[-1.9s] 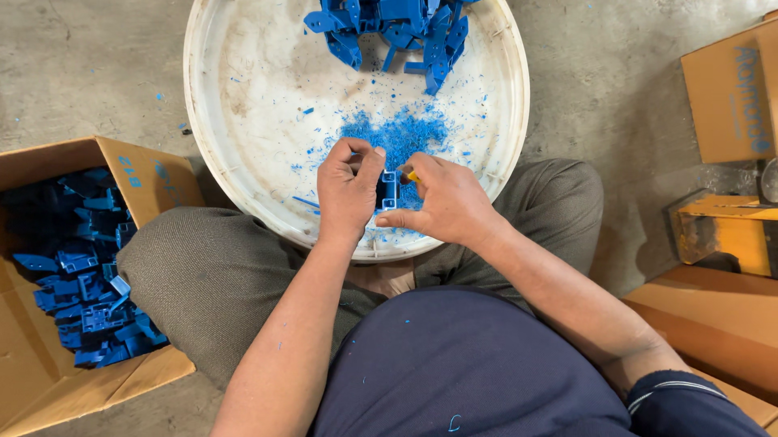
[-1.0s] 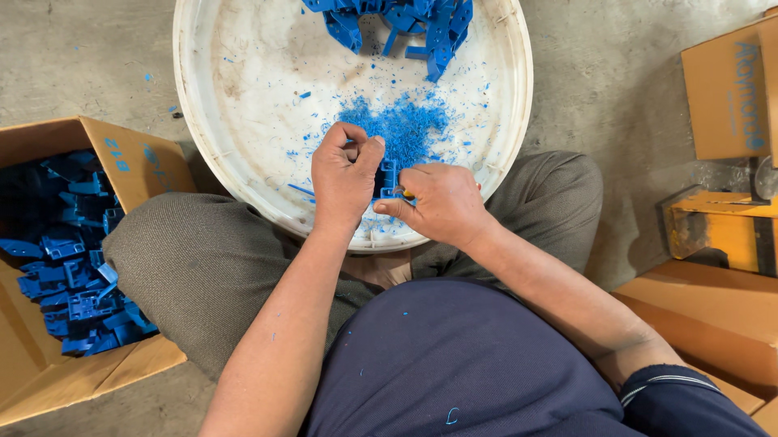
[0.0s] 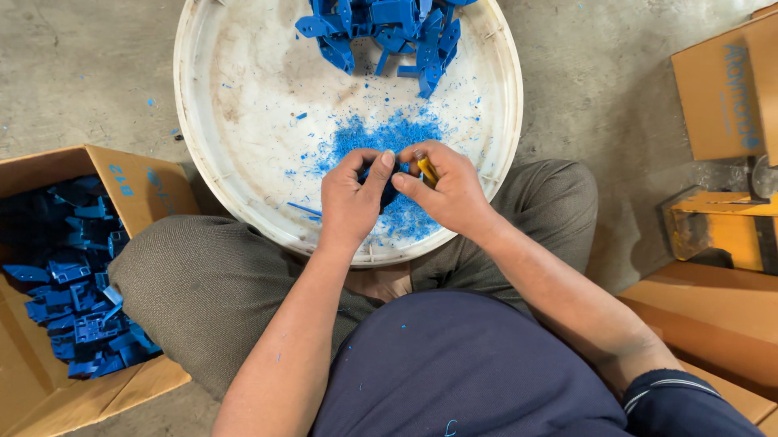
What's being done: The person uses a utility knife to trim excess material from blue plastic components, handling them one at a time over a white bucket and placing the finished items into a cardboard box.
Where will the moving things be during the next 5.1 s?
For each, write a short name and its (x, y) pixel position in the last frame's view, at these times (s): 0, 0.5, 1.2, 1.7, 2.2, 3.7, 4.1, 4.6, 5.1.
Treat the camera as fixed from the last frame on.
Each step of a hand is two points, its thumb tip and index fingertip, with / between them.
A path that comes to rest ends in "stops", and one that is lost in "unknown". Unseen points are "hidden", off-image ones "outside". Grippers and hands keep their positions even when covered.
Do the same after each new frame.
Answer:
yellow utility knife: (427, 170) (443, 173) (436, 159) (413, 174) (410, 178) (407, 193) (409, 196) (402, 175) (400, 187)
left hand: (394, 148)/(390, 158) (383, 144)/(386, 157) (368, 142)/(378, 159) (375, 147)/(372, 173) (383, 151)/(377, 176) (394, 158)/(384, 181) (358, 141)/(363, 170) (363, 145)/(367, 163) (366, 145)/(366, 165)
right hand: (402, 182)/(408, 165) (425, 155)/(421, 150) (414, 160)/(418, 164) (375, 210)/(409, 175) (373, 212)/(412, 179) (378, 213)/(410, 194) (380, 207)/(412, 204) (376, 197)/(403, 175) (381, 194)/(408, 191)

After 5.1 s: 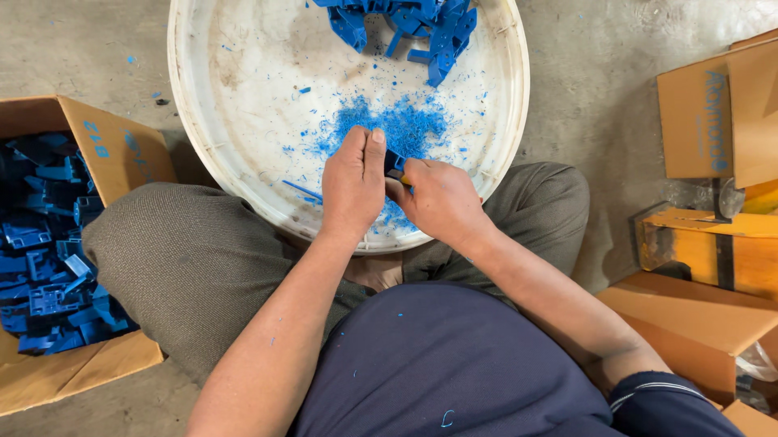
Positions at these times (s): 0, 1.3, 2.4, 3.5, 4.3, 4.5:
blue plastic component: (391, 163) (386, 162) (384, 181) stops
left hand: (378, 134)/(374, 154) (380, 154)/(369, 147) (382, 135)/(379, 161) stops
right hand: (386, 186)/(413, 185) (381, 187)/(412, 190) (373, 225)/(406, 171) (373, 220)/(409, 184) stops

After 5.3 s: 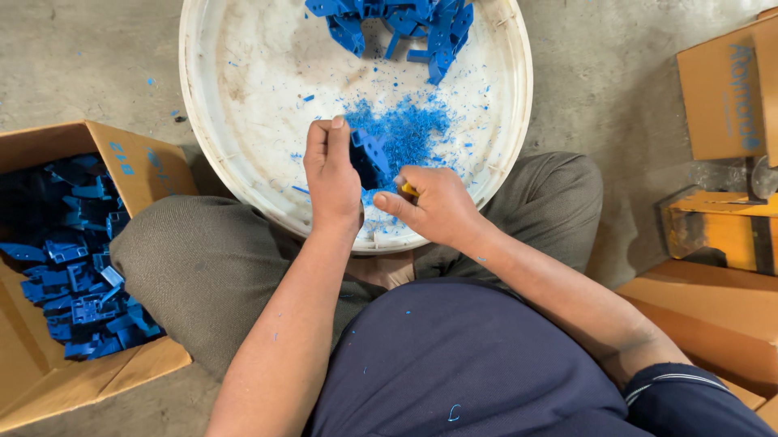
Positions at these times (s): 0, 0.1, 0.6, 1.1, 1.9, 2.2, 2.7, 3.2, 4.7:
blue plastic component: (368, 161) (368, 160) (372, 160) (365, 149) (378, 164) (377, 165) (378, 165) (378, 165) (379, 175)
yellow utility knife: (410, 189) (410, 177) (404, 181) (415, 172) (406, 168) (407, 169) (408, 168) (408, 169) (429, 175)
left hand: (337, 120)/(348, 136) (337, 127)/(344, 133) (342, 129)/(349, 133) (359, 129)/(350, 127) (366, 127)/(365, 148) (368, 128)/(367, 148) (368, 128)/(368, 146) (368, 127)/(367, 149) (392, 140)/(373, 156)
right hand: (375, 202)/(407, 199) (378, 195)/(405, 184) (376, 184)/(406, 192) (379, 189)/(406, 179) (372, 202)/(405, 172) (372, 204)/(407, 176) (373, 203)/(407, 175) (373, 202)/(406, 174) (378, 211)/(413, 193)

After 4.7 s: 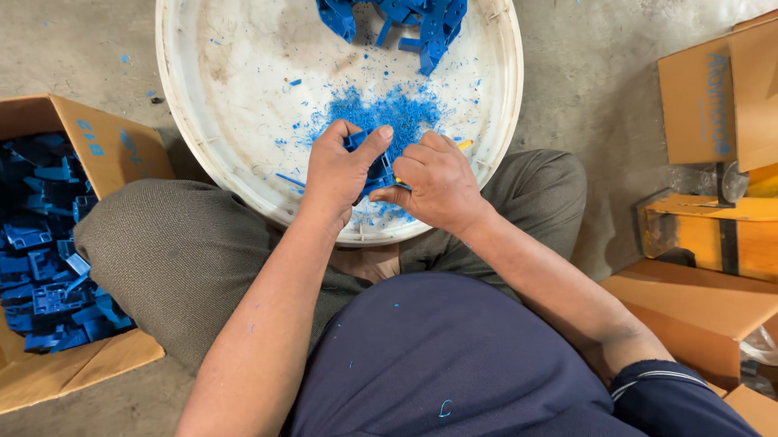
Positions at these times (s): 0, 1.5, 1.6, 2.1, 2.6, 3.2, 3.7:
blue plastic component: (374, 165) (364, 169) (372, 166) (387, 178) (434, 158) (361, 156) (357, 173)
yellow utility knife: (425, 166) (415, 181) (422, 172) (414, 166) (467, 146) (427, 201) (407, 191)
left hand: (389, 129)/(368, 145) (357, 122)/(353, 145) (361, 119)/(356, 138) (394, 144)/(387, 155) (419, 133)/(423, 146) (327, 120)/(342, 139) (334, 138)/(330, 164)
right hand: (373, 202)/(409, 184) (387, 207)/(407, 185) (397, 202)/(408, 172) (395, 192)/(409, 174) (447, 142)/(444, 135) (423, 182)/(401, 164) (421, 204)/(397, 189)

